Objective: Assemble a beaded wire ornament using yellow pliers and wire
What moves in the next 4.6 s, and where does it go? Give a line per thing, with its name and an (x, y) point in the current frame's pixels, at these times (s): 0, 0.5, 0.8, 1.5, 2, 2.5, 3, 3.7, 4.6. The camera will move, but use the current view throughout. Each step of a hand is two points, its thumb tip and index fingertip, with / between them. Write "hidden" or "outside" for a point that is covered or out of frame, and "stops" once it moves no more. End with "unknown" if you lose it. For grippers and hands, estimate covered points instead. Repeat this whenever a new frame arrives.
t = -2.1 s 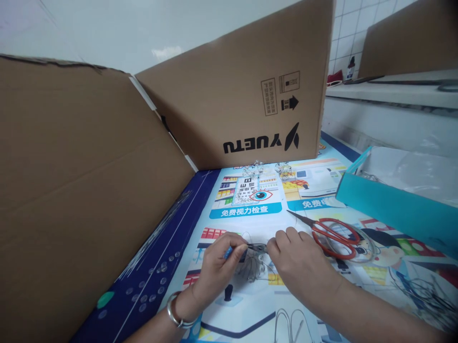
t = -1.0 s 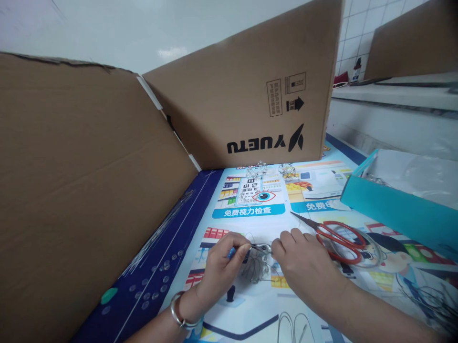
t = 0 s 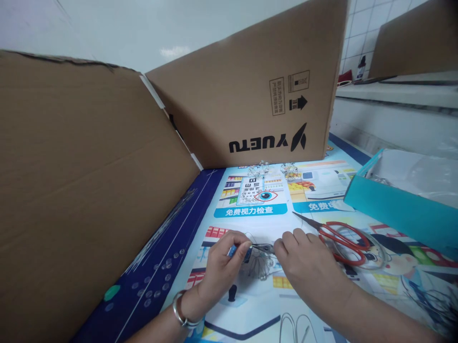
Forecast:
yellow-handled pliers: (273, 249) (273, 250) (274, 252) (272, 249) (276, 251) (273, 248) (273, 252) (271, 254) (265, 273)
beaded wire ornament: (259, 263) (259, 265) (259, 266) (260, 265) (263, 265) (259, 262) (261, 267) (258, 270) (245, 264)
left hand: (206, 241)/(207, 244) (208, 243)/(209, 247) (209, 243)/(210, 247) (208, 240)/(207, 246) (211, 243)/(211, 250) (206, 240)/(207, 245) (208, 240)/(209, 246) (203, 239)/(203, 247) (194, 236)/(194, 242)
right hand: (250, 249)/(243, 249) (252, 250)/(244, 251) (248, 253)/(244, 254) (249, 249)/(243, 250) (256, 250)/(247, 252) (251, 248)/(244, 251) (249, 252)/(242, 253) (246, 255)/(240, 257) (219, 283)/(231, 299)

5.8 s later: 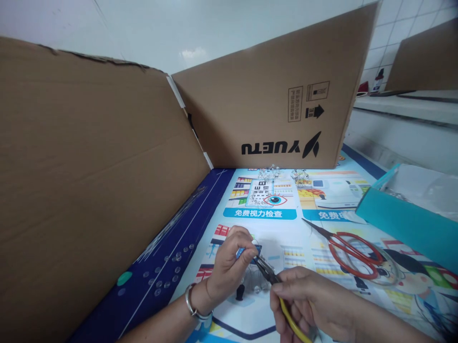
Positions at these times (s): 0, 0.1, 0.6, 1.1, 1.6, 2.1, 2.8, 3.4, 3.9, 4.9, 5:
yellow-handled pliers: (278, 286) (278, 286) (282, 272) (282, 263) (281, 263) (279, 260) (278, 252) (271, 244) (269, 244) (273, 244) (274, 243)
beaded wire ornament: (257, 277) (257, 277) (256, 272) (259, 270) (261, 275) (259, 276) (251, 271) (238, 265) (235, 268) (240, 263) (240, 264)
left hand: (211, 247)/(212, 252) (212, 247)/(213, 252) (210, 241)/(211, 247) (212, 242)/(214, 247) (214, 240)/(213, 247) (214, 235)/(212, 243) (212, 235)/(210, 243) (205, 236)/(205, 243) (206, 238)/(204, 245) (210, 238)/(209, 245) (210, 238)/(209, 245)
right hand: (235, 282)/(234, 302) (234, 282)/(234, 304) (244, 274)/(244, 276) (246, 265)/(246, 266) (247, 264)/(246, 264) (251, 262)/(242, 254) (245, 259)/(244, 256) (243, 259)/(237, 251) (241, 260)/(234, 253) (241, 258)/(242, 257) (242, 258)/(241, 255)

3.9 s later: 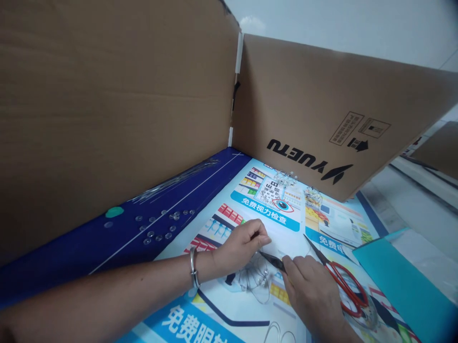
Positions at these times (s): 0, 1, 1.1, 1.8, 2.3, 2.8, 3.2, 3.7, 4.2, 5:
yellow-handled pliers: (283, 266) (286, 268) (286, 267) (289, 267) (287, 272) (285, 270) (283, 273) (286, 275) (288, 278) (285, 279)
beaded wire ornament: (254, 276) (259, 274) (259, 274) (256, 274) (259, 278) (262, 280) (261, 285) (262, 284) (265, 289) (264, 288)
left hand: (227, 234)/(224, 241) (232, 236)/(228, 242) (232, 236)/(228, 242) (232, 238)/(229, 244) (235, 241)/(230, 245) (231, 253)/(231, 249) (233, 248)/(225, 254) (231, 243)/(223, 250) stops
right hand: (248, 268)/(242, 259) (248, 266)/(247, 265) (248, 267)/(247, 263) (251, 266)/(250, 263) (250, 268)/(249, 269) (257, 264)/(253, 266) (254, 267)/(249, 264) (256, 267)/(253, 266) (259, 268)/(253, 267) (256, 273)/(252, 265)

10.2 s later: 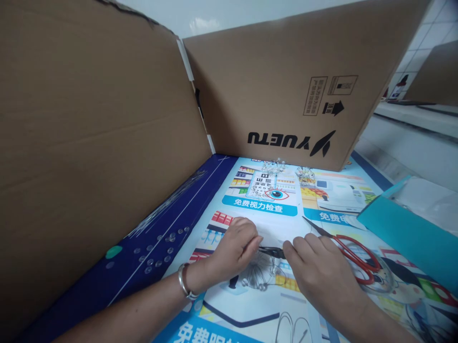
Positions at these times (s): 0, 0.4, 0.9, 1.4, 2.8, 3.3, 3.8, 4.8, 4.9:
yellow-handled pliers: (283, 253) (282, 257) (285, 256) (303, 289) (284, 296) stops
beaded wire ornament: (258, 272) (260, 274) (263, 272) (265, 279) (262, 303) (260, 308) (255, 307) (259, 308) (259, 308)
left hand: (219, 235)/(216, 244) (220, 234)/(216, 246) (220, 234)/(219, 245) (218, 235)/(218, 245) (214, 264)/(213, 281) (214, 263)/(219, 271) (212, 262)/(214, 270) (216, 263)/(217, 275) (216, 262)/(216, 274)
right hand: (255, 253)/(247, 245) (256, 253)/(248, 249) (256, 252)/(250, 252) (250, 278)/(251, 274) (244, 292)/(244, 279) (244, 294)/(242, 282) (243, 297)/(241, 287) (244, 295)/(241, 283) (243, 295)/(240, 283)

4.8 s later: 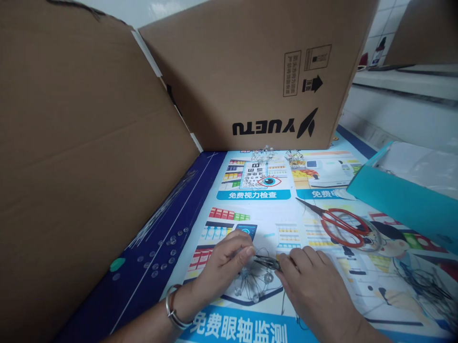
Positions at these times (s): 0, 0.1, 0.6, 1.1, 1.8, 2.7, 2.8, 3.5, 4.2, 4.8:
left hand: (212, 246)/(215, 256) (212, 245)/(214, 256) (211, 246)/(213, 257) (211, 247)/(213, 257) (208, 245)/(211, 253) (210, 247)/(206, 258) (210, 247)/(205, 256) (206, 244)/(206, 245) stops

